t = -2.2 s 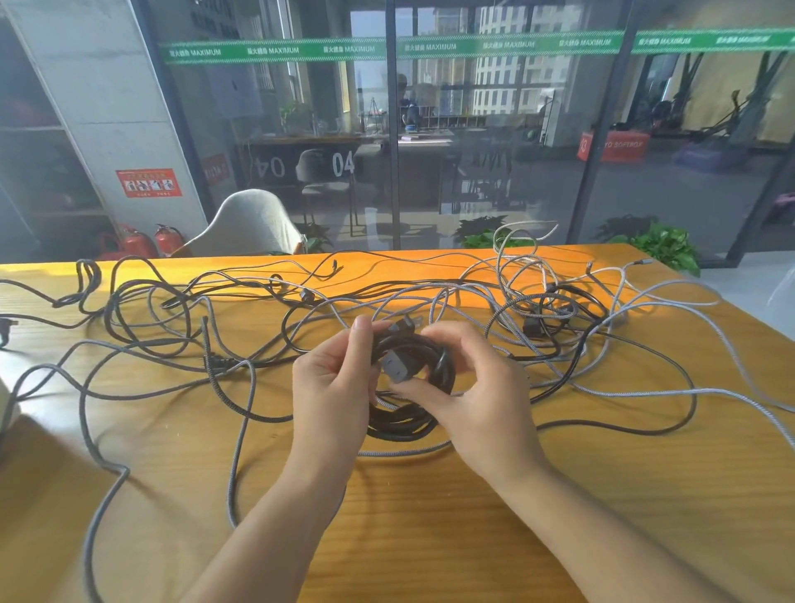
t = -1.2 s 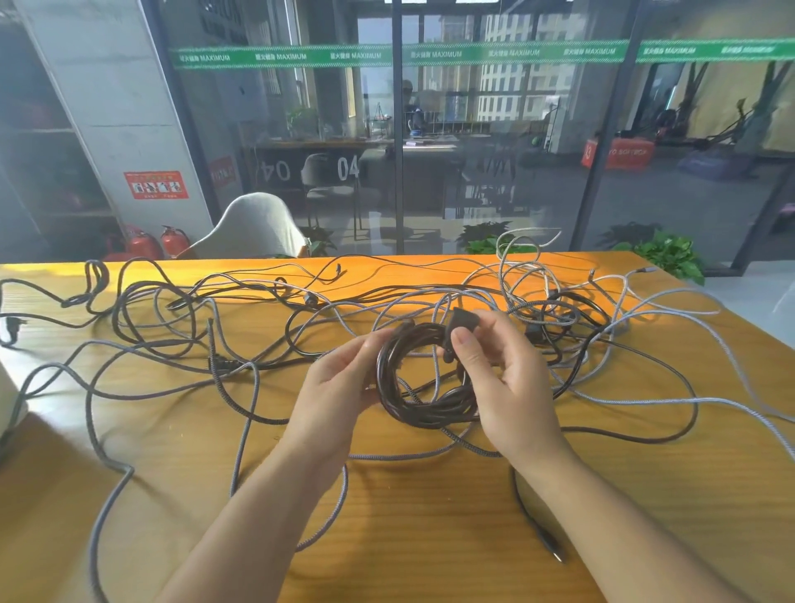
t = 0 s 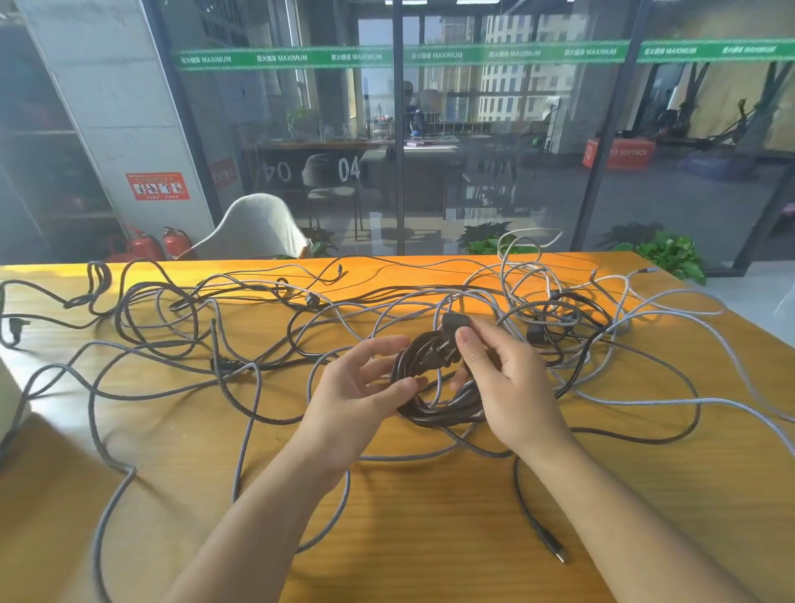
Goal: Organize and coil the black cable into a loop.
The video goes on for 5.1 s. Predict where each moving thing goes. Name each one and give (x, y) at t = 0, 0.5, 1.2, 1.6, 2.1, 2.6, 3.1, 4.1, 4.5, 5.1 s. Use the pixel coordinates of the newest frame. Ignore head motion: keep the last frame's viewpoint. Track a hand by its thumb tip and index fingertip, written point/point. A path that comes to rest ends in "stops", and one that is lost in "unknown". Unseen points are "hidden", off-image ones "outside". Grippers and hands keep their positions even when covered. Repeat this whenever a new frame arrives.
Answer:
coiled black power cord: (439, 373) (436, 368) (436, 375) (431, 385) (415, 384) (410, 355) (413, 357) (428, 400) (424, 401) (423, 405)
left hand: (412, 384)/(407, 343) (418, 369)/(407, 344) (418, 377)/(408, 345) (443, 394)/(422, 344) (416, 364)/(405, 336) (405, 349)/(388, 314) (406, 364)/(391, 320) (425, 366)/(435, 375) (422, 363)/(437, 379) (412, 345)/(410, 391)
right hand: (461, 329)/(443, 345) (468, 328)/(453, 339) (481, 322)/(460, 347) (461, 331)/(445, 354) (444, 339)/(427, 328) (442, 347)/(441, 327) (439, 356)/(441, 330) (456, 334)/(434, 386) (438, 341)/(426, 373) (437, 334)/(429, 388)

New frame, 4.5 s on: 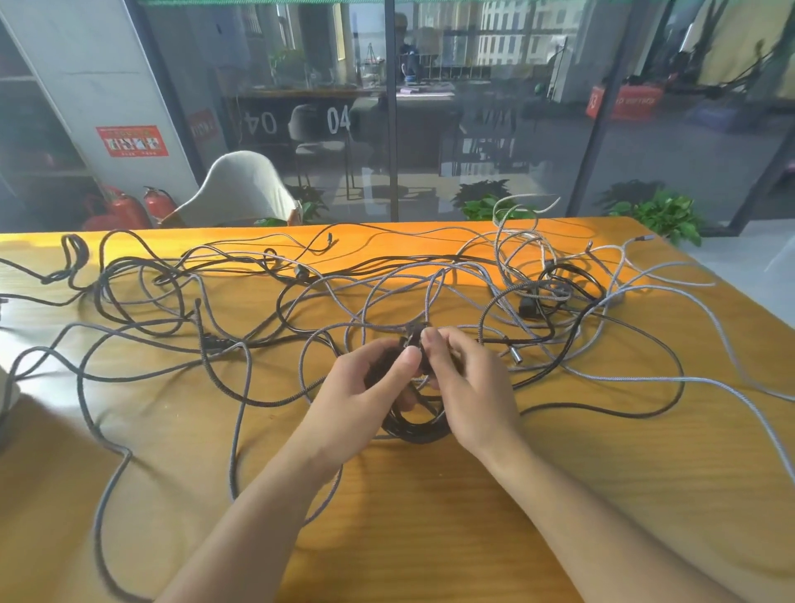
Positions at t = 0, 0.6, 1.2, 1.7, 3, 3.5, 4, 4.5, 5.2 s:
coiled black power cord: (415, 385) (414, 389) (416, 385) (383, 379) outside (41, 502) (41, 477) (47, 471) (60, 482)
left hand: (413, 349)/(427, 363) (403, 330)/(401, 374) (399, 331)/(411, 359) (421, 439)/(371, 329) outside outside (9, 510)/outside (23, 480)/(31, 441) (48, 516)/outside
right hand: (429, 326)/(417, 357) (428, 321)/(420, 369) (431, 320)/(427, 370) (417, 317)/(397, 337) outside/(20, 458) (70, 500)/(71, 428) (69, 481)/(87, 403) (163, 466)/(122, 424) (96, 465)/(100, 406)

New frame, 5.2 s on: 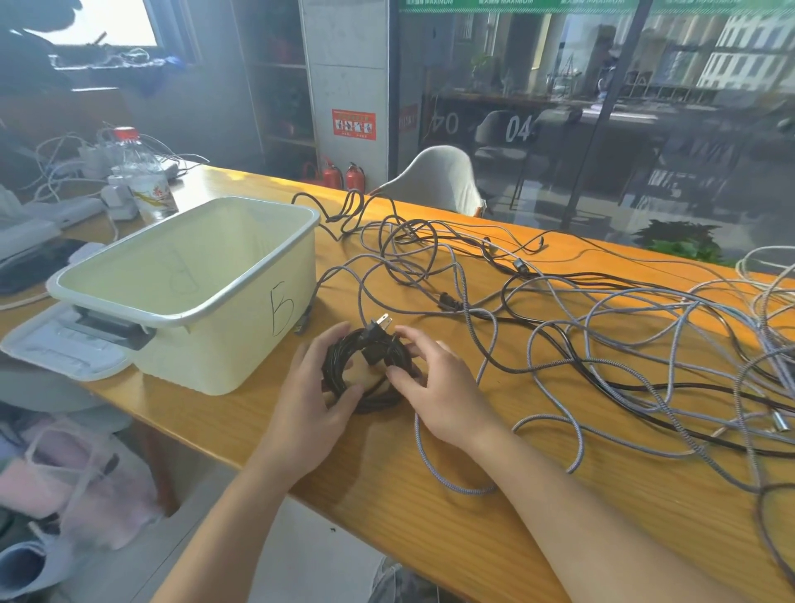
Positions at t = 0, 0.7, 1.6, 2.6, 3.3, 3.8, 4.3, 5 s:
coiled black power cord: (369, 367) (530, 312) (561, 366) (585, 372) (572, 367) (561, 379) (572, 369) (570, 374)
left hand: (357, 386)/(349, 324) (492, 309)/(524, 260) (575, 351)/(560, 334) (569, 355)/(579, 341) (552, 317)/(572, 329) (553, 318)/(544, 329) (557, 364)/(556, 327) (561, 369)/(574, 356)
right hand: (391, 364)/(396, 324) (546, 298)/(542, 278) (569, 362)/(564, 328) (639, 323)/(608, 327) (586, 337)/(600, 302) (575, 350)/(595, 303) (593, 334)/(612, 297) (582, 339)/(587, 322)

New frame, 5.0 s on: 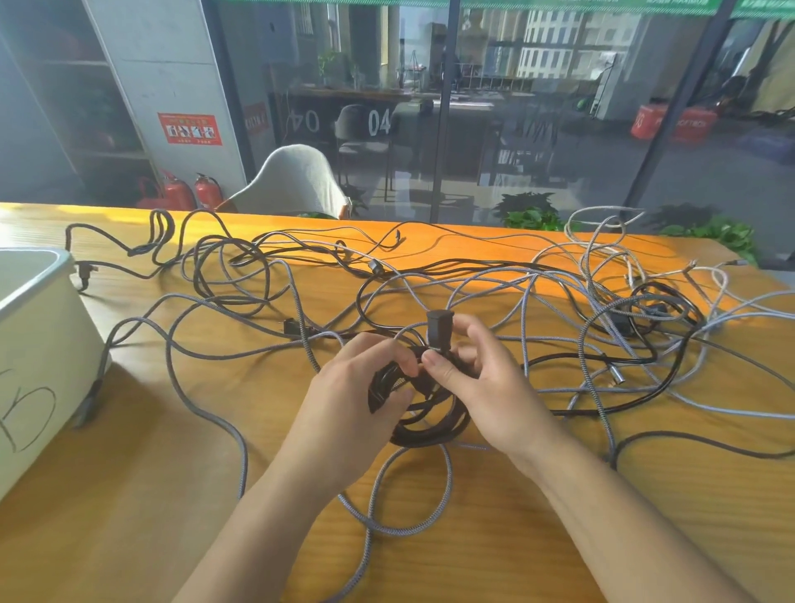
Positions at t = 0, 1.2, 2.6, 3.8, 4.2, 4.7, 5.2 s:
coiled black power cord: (422, 392) (427, 391) (445, 405) (417, 409) (413, 409) (422, 373) (385, 381)
left hand: (414, 388)/(422, 371) (412, 392)/(430, 367) (418, 419)/(413, 392) (424, 378)/(396, 372) (420, 371)/(385, 377) (445, 402)/(410, 329) (409, 416)/(365, 338)
right hand: (426, 349)/(432, 326) (427, 360)/(446, 327) (438, 356)/(426, 342) (425, 367)/(399, 369) (423, 364)/(403, 331) (457, 339)/(434, 330) (405, 368)/(409, 330)

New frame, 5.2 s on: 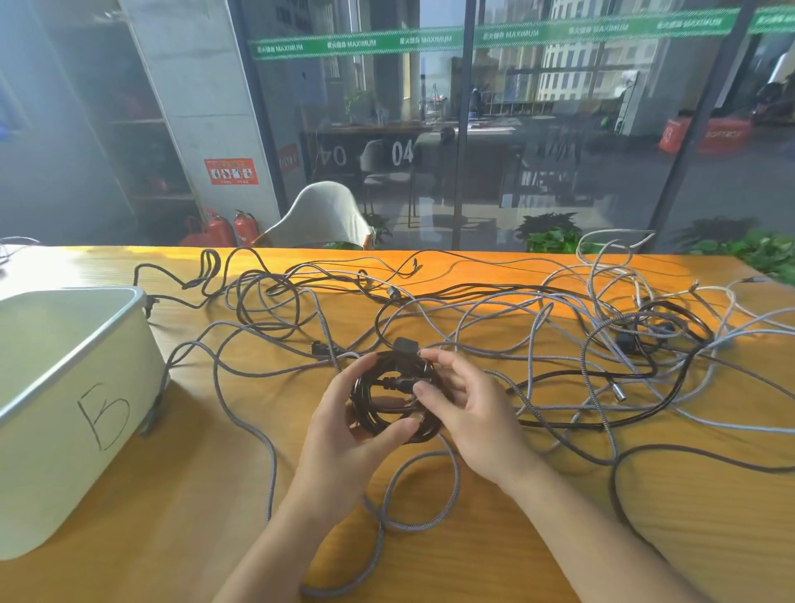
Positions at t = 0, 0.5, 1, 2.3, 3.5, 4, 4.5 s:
coiled black power cord: (396, 394) (395, 395) (393, 397) (396, 402) (232, 444) (231, 439) (196, 455)
left hand: (417, 424)/(379, 357) (397, 406)/(379, 359) (384, 406)/(374, 364) (377, 404)/(374, 356) (165, 459)/(164, 430) (198, 438)/(175, 393) (438, 447)/(418, 400)
right hand: (414, 382)/(418, 350) (409, 390)/(417, 381) (402, 392)/(412, 382) (419, 387)/(417, 380) (191, 480)/(209, 412) (259, 456)/(263, 389) (515, 463)/(499, 402)

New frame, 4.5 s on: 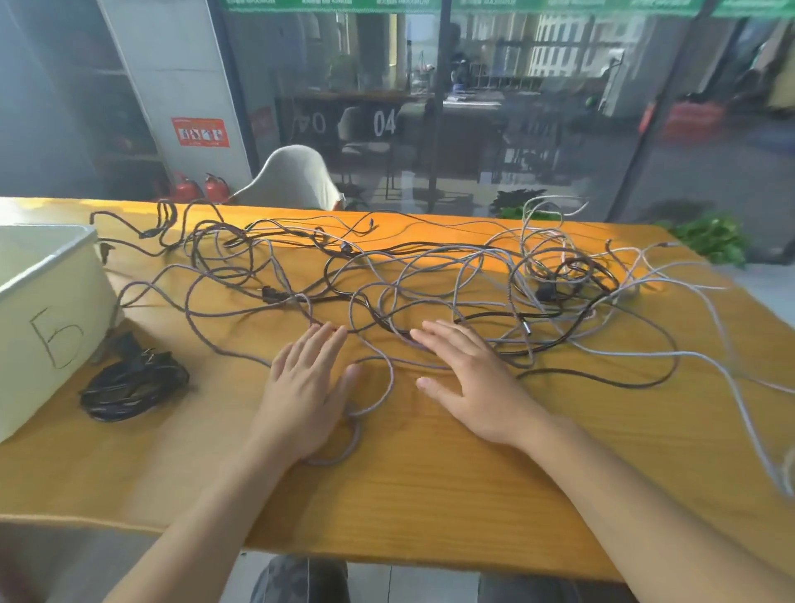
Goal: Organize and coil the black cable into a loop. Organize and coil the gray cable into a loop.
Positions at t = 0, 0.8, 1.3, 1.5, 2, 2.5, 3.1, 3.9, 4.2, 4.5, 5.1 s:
thin black USB cable: (640, 385) (573, 360) (484, 308) (469, 317) (473, 318) (472, 333) (485, 319) (465, 326) (489, 311) (477, 335) (488, 323)
left hand: (353, 364)/(344, 331) (505, 338)/(506, 305) (455, 307)/(477, 310) (433, 284)/(467, 296) (433, 271)/(484, 278) (472, 295)/(516, 321) (468, 296)/(505, 302) (430, 263)/(424, 298) (458, 282)/(461, 317) (437, 271)/(435, 306) (472, 293)/(501, 322)
right hand: (418, 377)/(409, 329) (532, 375)/(536, 376) (475, 314)/(471, 328) (466, 336)/(469, 348) (477, 341)/(475, 363) (532, 296)/(542, 318) (481, 328)/(477, 321) (547, 318)/(548, 325) (524, 334)/(514, 326) (495, 359)/(490, 357) (499, 320)/(497, 318)

